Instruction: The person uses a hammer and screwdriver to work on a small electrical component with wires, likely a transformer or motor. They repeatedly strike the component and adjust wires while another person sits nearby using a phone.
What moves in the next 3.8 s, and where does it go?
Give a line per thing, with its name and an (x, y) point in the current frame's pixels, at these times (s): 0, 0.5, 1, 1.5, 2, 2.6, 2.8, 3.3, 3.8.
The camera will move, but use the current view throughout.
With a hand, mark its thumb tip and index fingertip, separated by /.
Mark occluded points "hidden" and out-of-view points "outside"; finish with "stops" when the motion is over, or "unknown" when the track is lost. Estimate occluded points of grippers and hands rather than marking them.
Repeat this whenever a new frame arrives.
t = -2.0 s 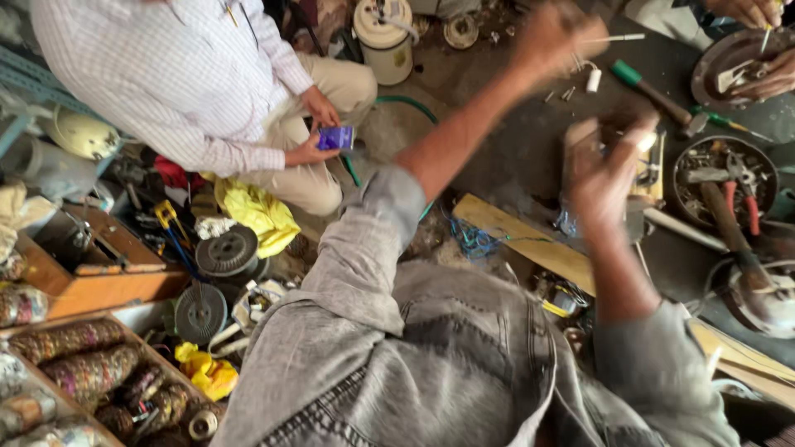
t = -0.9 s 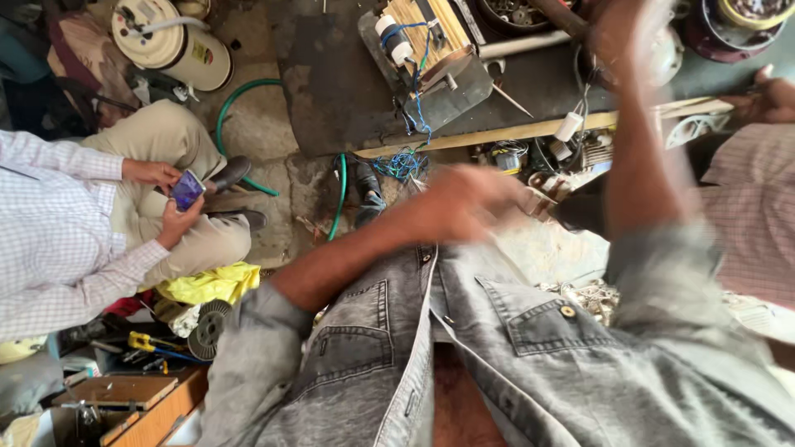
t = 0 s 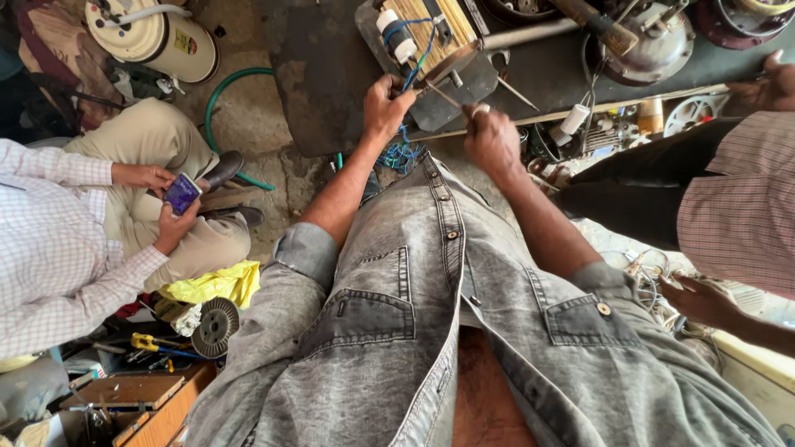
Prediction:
long thin screwdriver-like metal rod: (447, 98) (441, 103) (437, 105) (438, 105) (437, 105) (435, 105) (432, 106) (434, 111) hidden
left hand: (413, 90)/(406, 89) (421, 96)/(416, 91) (424, 95)/(417, 86) (425, 94)/(422, 83) (423, 102)/(422, 89) (427, 104)/(420, 96) (425, 105)/(418, 95) (423, 104)/(414, 92) (423, 97)/(400, 74)
right hand: (467, 117)/(463, 109) (452, 122)/(448, 113) (450, 125)/(443, 117) (446, 116)/(442, 109) (446, 119)/(439, 116) (446, 124)/(442, 113) (448, 139)/(442, 119) (437, 124)/(437, 123) (432, 102)/(440, 94)

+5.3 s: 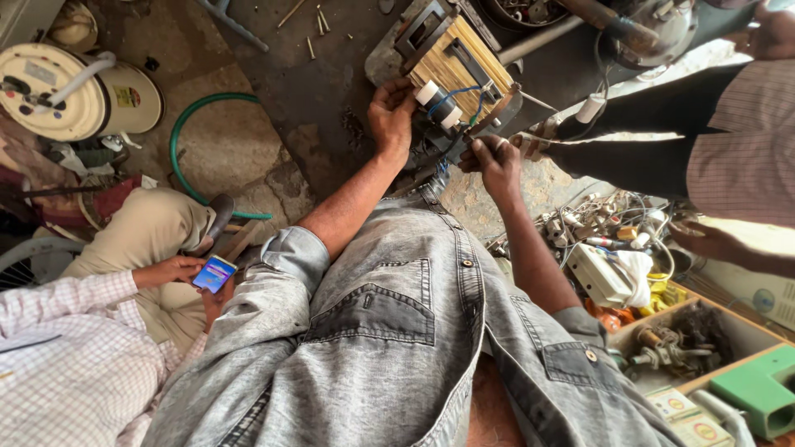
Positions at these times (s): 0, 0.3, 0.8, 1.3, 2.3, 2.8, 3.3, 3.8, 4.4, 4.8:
wooden-handled hammer: (599, 15) (599, 15) (599, 15) outside (468, 79) (460, 87) (460, 85) (537, 42) (571, 9) (571, 9)
left hand: (417, 90)/(411, 81) (416, 87)/(408, 76) (403, 63)/(410, 69) (424, 110)/(419, 96) (444, 89)/(439, 84) (449, 80)/(440, 75) (444, 81)/(437, 74) (439, 82)/(433, 75) (421, 97)/(414, 79) (422, 91)/(418, 76)
right hand: (478, 140)/(471, 145) (477, 139)/(472, 144) (479, 136)/(469, 141) (571, 6)/outside (470, 114)/(477, 80) (464, 113)/(475, 100) (455, 120)/(461, 89) (532, 84)/(548, 52) (540, 92)/(547, 84) (481, 133)/(478, 133)

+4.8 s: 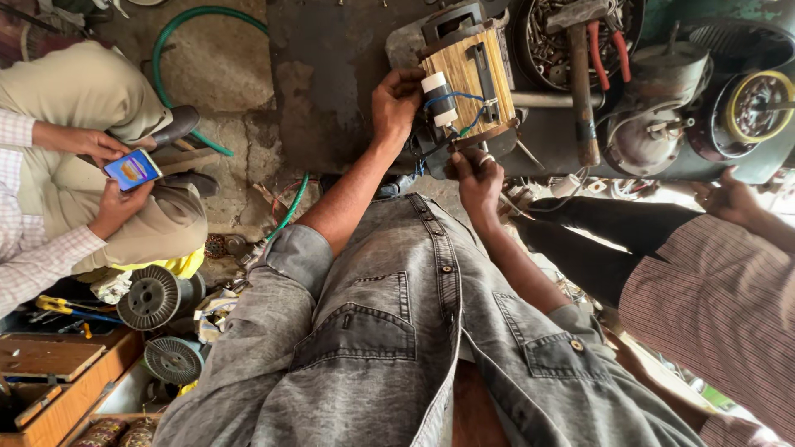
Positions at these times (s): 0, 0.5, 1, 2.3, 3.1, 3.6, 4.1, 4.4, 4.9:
wooden-handled hammer: (580, 77) (580, 77) (580, 77) (580, 77) (572, 74) (456, 80) (444, 80) (543, 87) (552, 92)
left hand: (422, 89)/(424, 72) (424, 87)/(430, 72) (422, 86)/(430, 71) (419, 88)/(426, 69) (442, 87)/(437, 71) (449, 98)/(446, 77) (450, 103)/(449, 81) (447, 106)/(448, 83) (435, 123)/(434, 102)
right hand: (458, 152)/(455, 152) (456, 155)/(461, 155) (458, 156)/(457, 155) (459, 157)/(452, 158) (565, 108)/(563, 102) (455, 117)/(469, 82) (450, 114)/(468, 82) (518, 134)/(556, 107) (546, 123)/(562, 110)

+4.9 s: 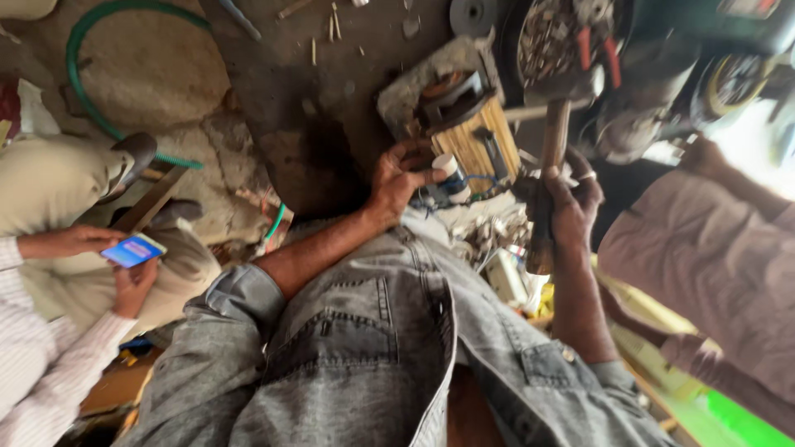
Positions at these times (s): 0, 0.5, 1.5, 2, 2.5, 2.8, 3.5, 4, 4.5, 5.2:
gold ribbed electric motor with capacitor and wires: (472, 144) (476, 142) (471, 127) (464, 120) (464, 119) (464, 118) (466, 124) (457, 117) (464, 119) (466, 135)
wooden-handled hammer: (554, 144) (454, 212) (584, 124) (623, 232) (623, 232) (623, 232) (623, 232) (623, 232) (605, 151) (586, 246)
left hand: (442, 176)/(434, 146) (445, 164)/(439, 136) (441, 138)/(435, 114) (427, 131)/(418, 101) (428, 133)/(415, 99) (428, 135)/(412, 100) (431, 134)/(423, 103) (409, 97)/(406, 88) (416, 96)/(414, 91) (447, 42)/(467, 46)
right hand: (549, 172)/(561, 148) (467, 222)/(484, 182) (562, 109)/(586, 88) (457, 182)/(460, 175) (458, 179)/(454, 177) (456, 176)/(452, 177) (454, 173)/(448, 173) (459, 177)/(449, 178) (558, 83)/(596, 59) (570, 199)/(559, 188)

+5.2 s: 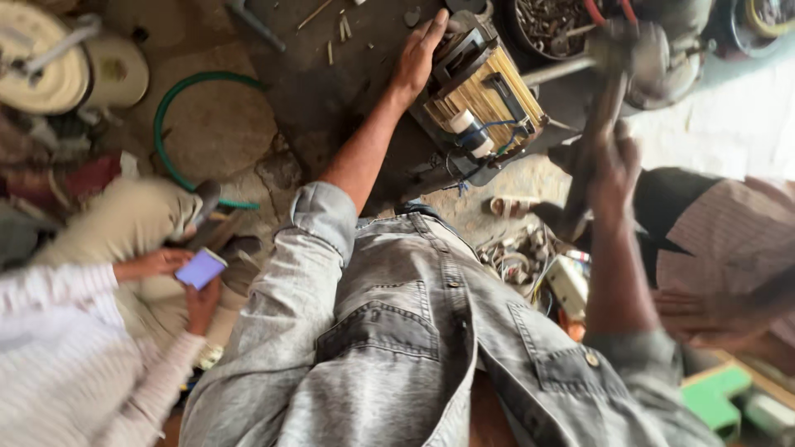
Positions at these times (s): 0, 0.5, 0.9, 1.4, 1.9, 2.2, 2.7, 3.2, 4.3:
wooden-handled hammer: (602, 112) (440, 133) (442, 102) (477, 65) (450, 35) (479, 87) (555, 137) (645, 5) outside
left hand: (443, 10)/(466, 17) (473, 35)/(489, 16) unknown
right hand: (601, 127)/(588, 123) (472, 192)/(463, 195) (469, 181)/(461, 186) (497, 153)/(522, 133) (479, 153)/(517, 117) (499, 171)/(540, 139) (546, 189)/(580, 153) (574, 97)/(584, 55) (553, 79)/(546, 40)

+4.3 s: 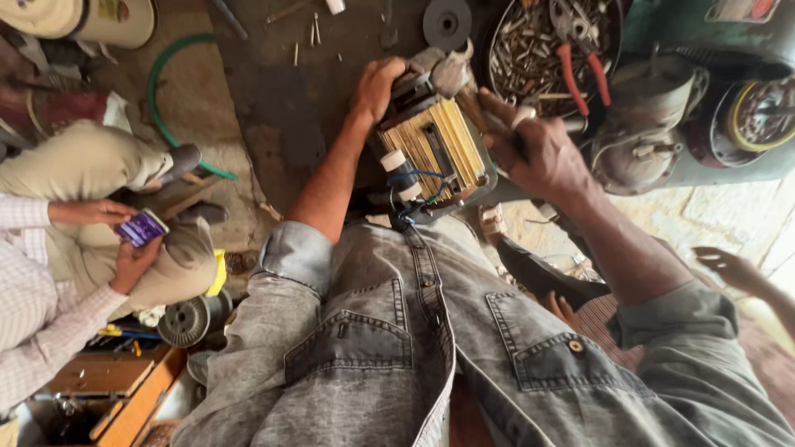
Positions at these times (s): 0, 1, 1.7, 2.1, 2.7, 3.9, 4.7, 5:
wooden-handled hammer: (487, 118) (521, 234) (505, 238) (531, 216) (529, 119) (518, 124) (542, 130) (538, 156)
left hand: (403, 61)/(414, 70) (387, 62)/(400, 66) (384, 67)/(395, 72) (385, 45)/(409, 72) (401, 55)/(405, 85) (397, 63)/(410, 87) unknown
right hand: (491, 142)/(490, 102) (506, 243)/(522, 214) (492, 249)/(498, 222) (514, 223)/(529, 188) (543, 102)/(513, 106) (529, 108)/(501, 101) (544, 167)/(548, 160) (431, 234)/(441, 223)

